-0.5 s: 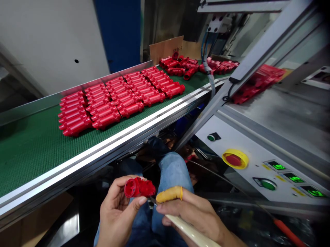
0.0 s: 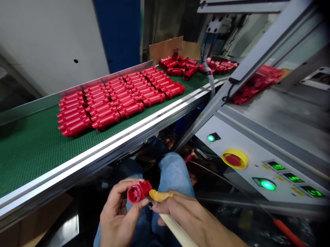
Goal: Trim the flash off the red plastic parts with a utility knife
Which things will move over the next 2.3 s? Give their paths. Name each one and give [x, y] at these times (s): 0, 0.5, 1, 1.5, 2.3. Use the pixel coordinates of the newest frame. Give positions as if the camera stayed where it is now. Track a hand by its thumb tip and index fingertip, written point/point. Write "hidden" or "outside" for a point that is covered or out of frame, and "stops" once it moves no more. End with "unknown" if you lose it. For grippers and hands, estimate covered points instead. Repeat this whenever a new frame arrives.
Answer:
red plastic cylindrical part: [139, 191] [139, 186] [140, 188] [145, 197] [146, 204]
cream utility knife: [175, 228] [190, 209] [204, 189] [207, 185] [196, 183]
left hand: [144, 196]/[137, 187] [144, 187]/[136, 180] [141, 190]/[136, 177] [142, 192]/[145, 179] [145, 187]/[156, 183]

